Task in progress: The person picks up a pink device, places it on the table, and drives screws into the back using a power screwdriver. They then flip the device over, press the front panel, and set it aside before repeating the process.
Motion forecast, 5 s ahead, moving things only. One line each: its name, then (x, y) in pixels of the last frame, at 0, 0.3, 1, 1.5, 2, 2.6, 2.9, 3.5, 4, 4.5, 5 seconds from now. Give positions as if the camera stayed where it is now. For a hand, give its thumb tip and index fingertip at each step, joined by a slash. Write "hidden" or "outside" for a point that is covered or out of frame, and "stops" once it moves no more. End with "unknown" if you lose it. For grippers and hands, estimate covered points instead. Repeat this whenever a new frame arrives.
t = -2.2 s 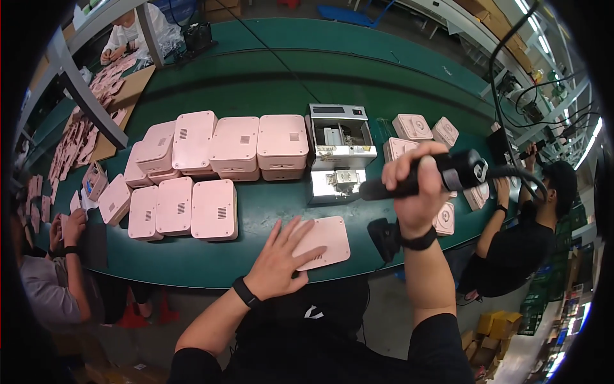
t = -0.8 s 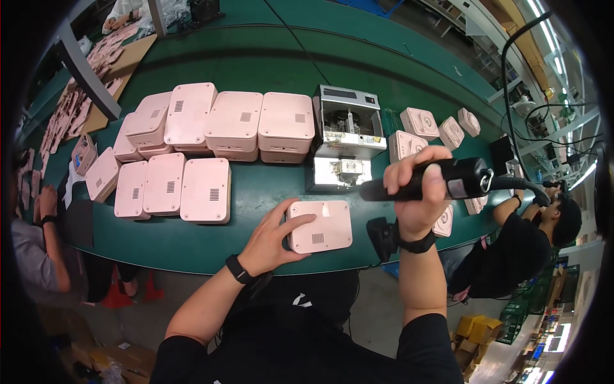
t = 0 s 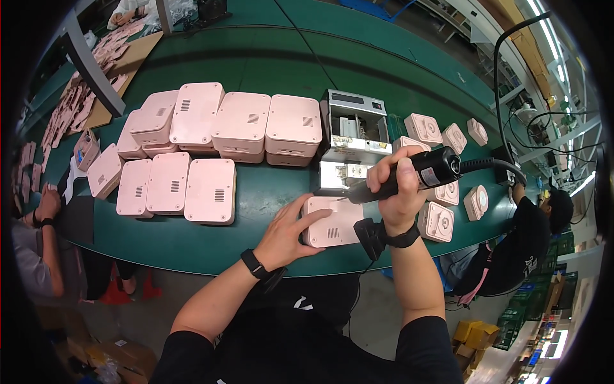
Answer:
black power screwdriver: (405, 178) (402, 175) (427, 174) (410, 184) (397, 183) (394, 189) (395, 190) (393, 190) (420, 162) (446, 238) (436, 231)
pink square device: (333, 222) (335, 222) (341, 224) stops
right hand: (401, 162)/(395, 155) (397, 163)/(390, 156) (435, 153)/(424, 146) (415, 169)/(401, 158) (396, 175)/(386, 164) (390, 186)/(382, 169) (392, 189)/(383, 171) (390, 186)/(385, 171) (429, 142)/(416, 138) (457, 228)/(447, 215) (441, 223)/(433, 212)

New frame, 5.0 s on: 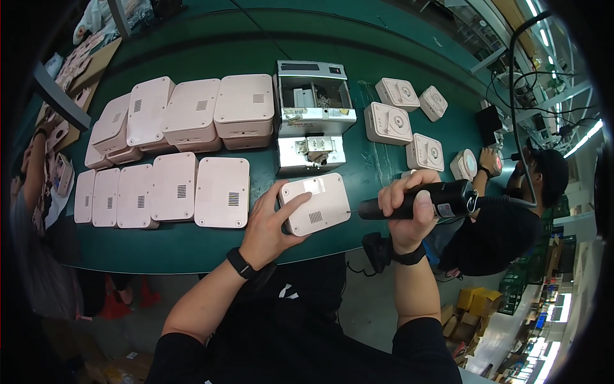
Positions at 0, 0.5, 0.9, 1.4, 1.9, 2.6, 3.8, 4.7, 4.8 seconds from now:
black power screwdriver: (417, 203) (406, 142) (410, 173) (397, 213) (397, 207) (397, 200) (355, 251) (437, 268) (453, 287)
pink square device: (315, 204) (312, 200) (308, 204) (310, 203) (307, 200) (301, 204) (302, 205) (329, 211) (354, 227)
left hand: (304, 234)/(309, 196) (307, 229)/(311, 188) (308, 230)/(310, 191) (308, 230)/(312, 191) (307, 229)/(313, 189) (309, 228)/(315, 187) (315, 229)/(316, 188) (319, 235)/(316, 193) (336, 236)/(329, 201)
right hand: (422, 193)/(412, 181) (406, 117)/(393, 109) (416, 148)/(400, 141) (399, 209)/(389, 189) (401, 201)/(391, 177) (415, 182)/(392, 166) (344, 277)/(346, 222) (476, 289)/(438, 251) (495, 309)/(464, 275)

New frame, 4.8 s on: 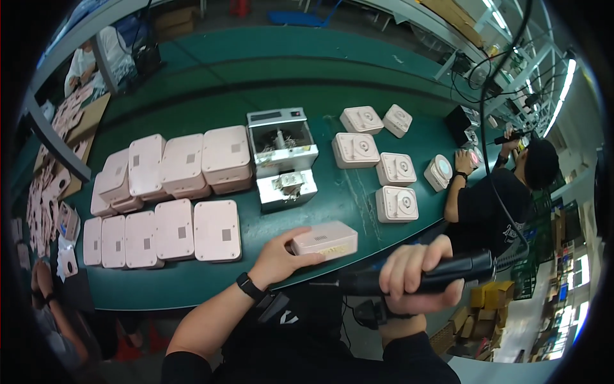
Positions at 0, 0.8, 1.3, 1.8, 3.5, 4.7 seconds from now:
black power screwdriver: (417, 275) (408, 254) (361, 167) (342, 176) (329, 176) (302, 189)
pink square device: (324, 242) (353, 177) stops
pink square device: (217, 230) (217, 230) (251, 239) (268, 248) (291, 233) (294, 233)
left hand: (319, 257)/(310, 228) (248, 250)/(237, 226) (257, 270)/(251, 237) (269, 277)/(264, 243) (289, 261)/(289, 226) (294, 259)/(296, 224)
right hand: (466, 286)/(427, 263) (426, 252)/(402, 241) (353, 149)/(345, 141) (337, 155)/(330, 153) (319, 164)/(316, 160) (287, 184)/(287, 174)

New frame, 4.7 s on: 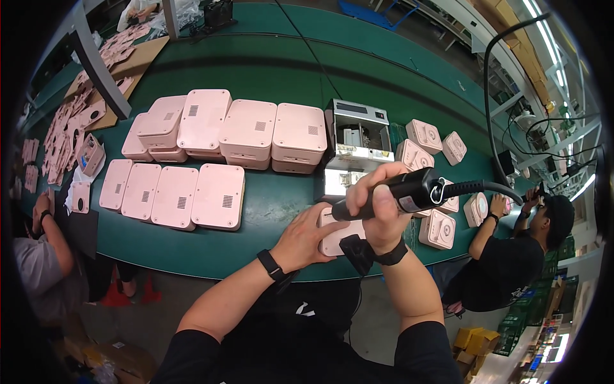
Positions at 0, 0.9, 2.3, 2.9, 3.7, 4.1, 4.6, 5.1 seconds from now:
black power screwdriver: (389, 197) (425, 192) (400, 246) (430, 200) (422, 236) (434, 193) (429, 175) (404, 242)
pink square device: (343, 231) (333, 227) hidden (332, 225) (333, 224) (333, 224) (333, 224) (338, 223)
left hand: (333, 255)/(348, 223) (321, 253)/(333, 220) unknown
right hand: (379, 189)/(375, 177) (431, 173)/(420, 166) (401, 247)/(393, 225) (440, 180)/(429, 173) (415, 231)/(414, 217) (438, 178)/(430, 166) (439, 155)/(428, 149) (434, 234)/(405, 210)

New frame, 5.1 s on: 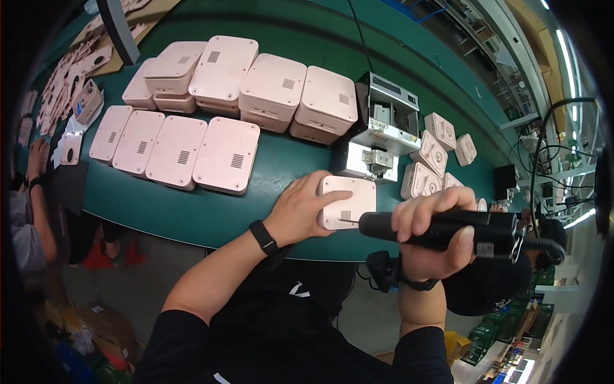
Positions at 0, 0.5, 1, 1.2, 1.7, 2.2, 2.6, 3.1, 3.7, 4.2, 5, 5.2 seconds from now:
black power screwdriver: (439, 230) (397, 236) (394, 246) (435, 267) (453, 315) (432, 281) (458, 207) (450, 164) (432, 187) (431, 186) (461, 186) (453, 167)
pink square device: (347, 203) (348, 202) (346, 201) (348, 203) (398, 212) stops
pink square device: (226, 154) (226, 154) (226, 154) (226, 154) (226, 154) (228, 155) (301, 213) (321, 210) (329, 212) (328, 211) (328, 212) (336, 213)
left hand: (330, 227)/(348, 194) (332, 229)/(348, 195) (330, 227)/(348, 196) (337, 230)/(350, 195) (391, 211)/(374, 221) (251, 188)/(244, 145) (289, 251)/(318, 219) (306, 241)/(319, 195) (312, 239)/(329, 197) (311, 238)/(327, 198) (312, 239)/(329, 198) (318, 238)/(338, 198)
right hand: (473, 227)/(441, 198) (399, 243)/(388, 211) (389, 253)/(384, 215) (452, 288)/(432, 246) (465, 333)/(451, 306) (441, 289)/(434, 267) (460, 188)/(457, 181) (449, 142)/(444, 141) (428, 173)/(423, 167) (424, 175)/(420, 166) (458, 164)/(453, 157) (460, 150)/(453, 144)

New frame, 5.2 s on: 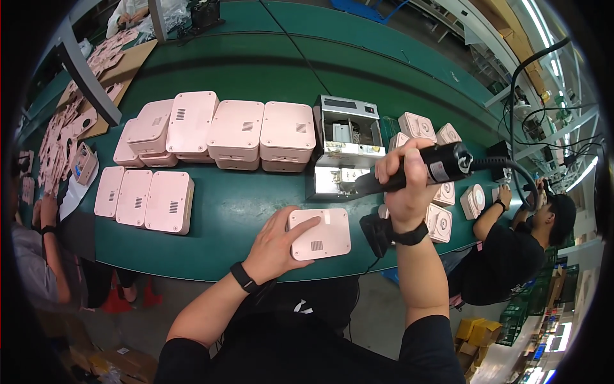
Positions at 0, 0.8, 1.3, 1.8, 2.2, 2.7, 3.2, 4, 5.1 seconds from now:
black power screwdriver: (414, 170) (396, 186) (418, 178) (393, 190) (377, 194) (419, 187) (431, 216) (415, 232) (430, 191)
pink square device: (319, 233) (329, 230) (335, 228) (339, 225) (338, 225) (340, 224) (342, 223) (342, 225) (330, 226)
right hand: (417, 152)/(411, 147) (391, 175)/(385, 168) (421, 157)/(414, 152) (395, 175)/(386, 166) (365, 186)/(363, 174) (414, 168)/(410, 160) (441, 196)/(429, 188) (418, 221)/(408, 212) (436, 176)/(426, 166)

